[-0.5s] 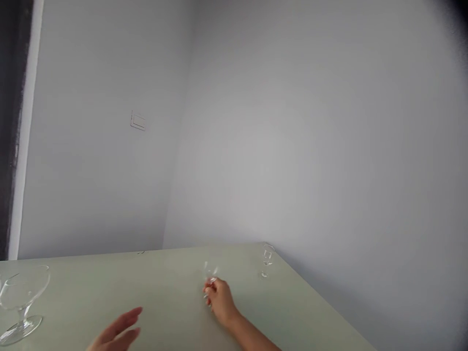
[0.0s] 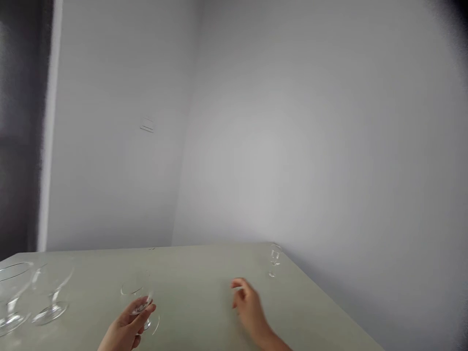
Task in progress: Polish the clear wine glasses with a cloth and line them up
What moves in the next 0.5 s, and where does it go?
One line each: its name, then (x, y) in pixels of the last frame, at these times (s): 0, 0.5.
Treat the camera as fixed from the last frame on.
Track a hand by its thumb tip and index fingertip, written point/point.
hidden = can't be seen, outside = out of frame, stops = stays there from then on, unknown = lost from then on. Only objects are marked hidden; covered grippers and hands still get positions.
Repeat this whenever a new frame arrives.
clear wine glass: (139, 295) (35, 337)
left hand: (158, 298)/(153, 300) (57, 330)/(51, 332)
right hand: (238, 294)/(233, 286) (268, 270)/(272, 266)

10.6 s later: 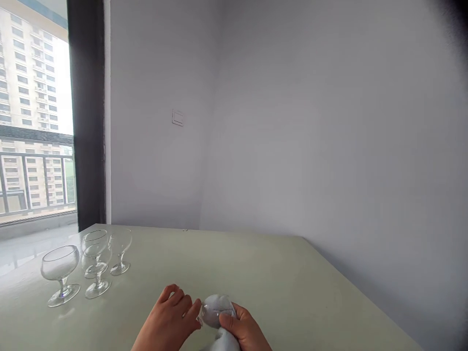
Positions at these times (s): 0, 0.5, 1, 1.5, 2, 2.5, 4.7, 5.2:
clear wine glass: (214, 311) (220, 303) (218, 308) (213, 316) (209, 320) (214, 321) (198, 285) (173, 273)
white polishing cloth: (221, 328) (225, 323) (223, 325) (218, 324) (214, 330) (224, 332) (205, 347) (187, 346)
left hand: (196, 318)/(202, 306) (198, 316)/(206, 300) (200, 316)/(205, 304) (197, 322)/(204, 310) (197, 328)/(202, 311) (201, 338)/(199, 343) (195, 295)/(207, 298) (178, 281)/(188, 280)
right hand: (220, 315)/(211, 312) (221, 318)/(215, 310) (219, 323)/(215, 317) (213, 342)/(209, 325) outside/(204, 329) (231, 326)/(211, 326) outside (198, 340)/(200, 323)

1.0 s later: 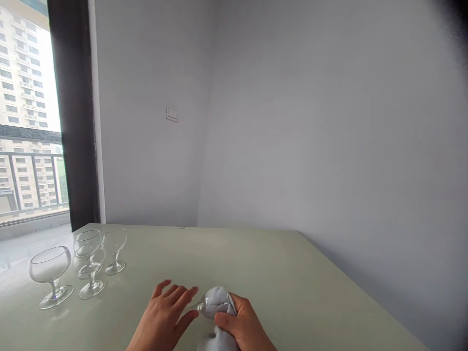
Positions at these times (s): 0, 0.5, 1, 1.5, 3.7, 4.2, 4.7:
clear wine glass: (214, 304) (208, 312) (204, 316) (208, 318) (193, 283) (168, 271) (232, 283)
white polishing cloth: (219, 320) (214, 319) (210, 325) (221, 327) (201, 343) (184, 342) hidden
left hand: (197, 312)/(201, 300) (194, 318)/(201, 306) (193, 324)/(198, 307) (197, 334)/(195, 339) (190, 291)/(203, 294) (173, 278)/(184, 277) (204, 314)/(207, 296)
right hand: (215, 319)/(211, 312) (209, 337)/(205, 321) outside/(200, 325) (227, 321)/(207, 322) outside/(196, 350) (195, 336)/(197, 319) (214, 300)/(213, 309)

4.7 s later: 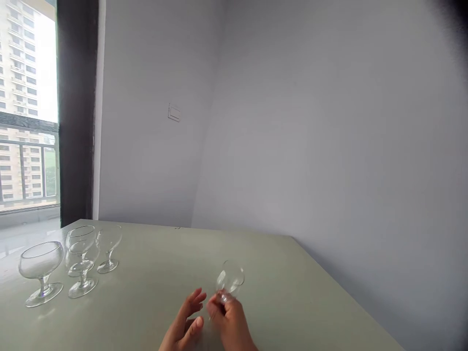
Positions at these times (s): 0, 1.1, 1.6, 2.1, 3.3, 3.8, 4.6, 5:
clear wine glass: (229, 285) (267, 253) stops
clear wine glass: (81, 268) (81, 268) (100, 264) (115, 260) (194, 302) (202, 300) (203, 296) (203, 301)
white polishing cloth: hidden (182, 337) (182, 337) (180, 340) (200, 319) (209, 312) (206, 318) (209, 313)
left hand: (201, 315)/(203, 297) (165, 283)/(161, 277) unknown
right hand: (210, 302)/(208, 310) (268, 270)/(272, 269) (210, 292)/(208, 289) (185, 347)/(186, 346) (195, 321)/(197, 308) (202, 322)/(203, 315) (206, 299)/(202, 295) (204, 302)/(203, 301)

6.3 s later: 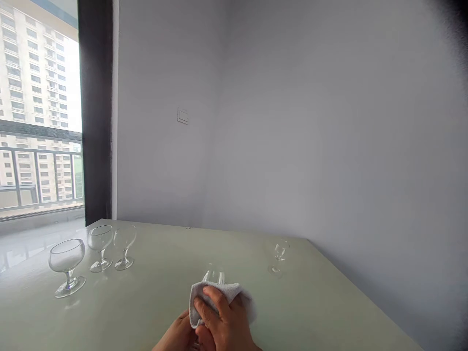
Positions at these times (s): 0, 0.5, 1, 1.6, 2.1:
clear wine glass: (213, 285) (216, 299) (205, 283) (197, 278) (184, 273)
white polishing cloth: (219, 300) (221, 298) (197, 334) (197, 324) (202, 328)
left hand: (210, 310)/(206, 323) (205, 308)/(213, 339) (202, 294)/(201, 309) (199, 289)/(202, 294) (191, 287)/(196, 294)
right hand: (199, 330)/(194, 303) (232, 274)/(210, 289) (204, 309)/(196, 299) (197, 332)/(192, 329) (197, 324)/(202, 318)

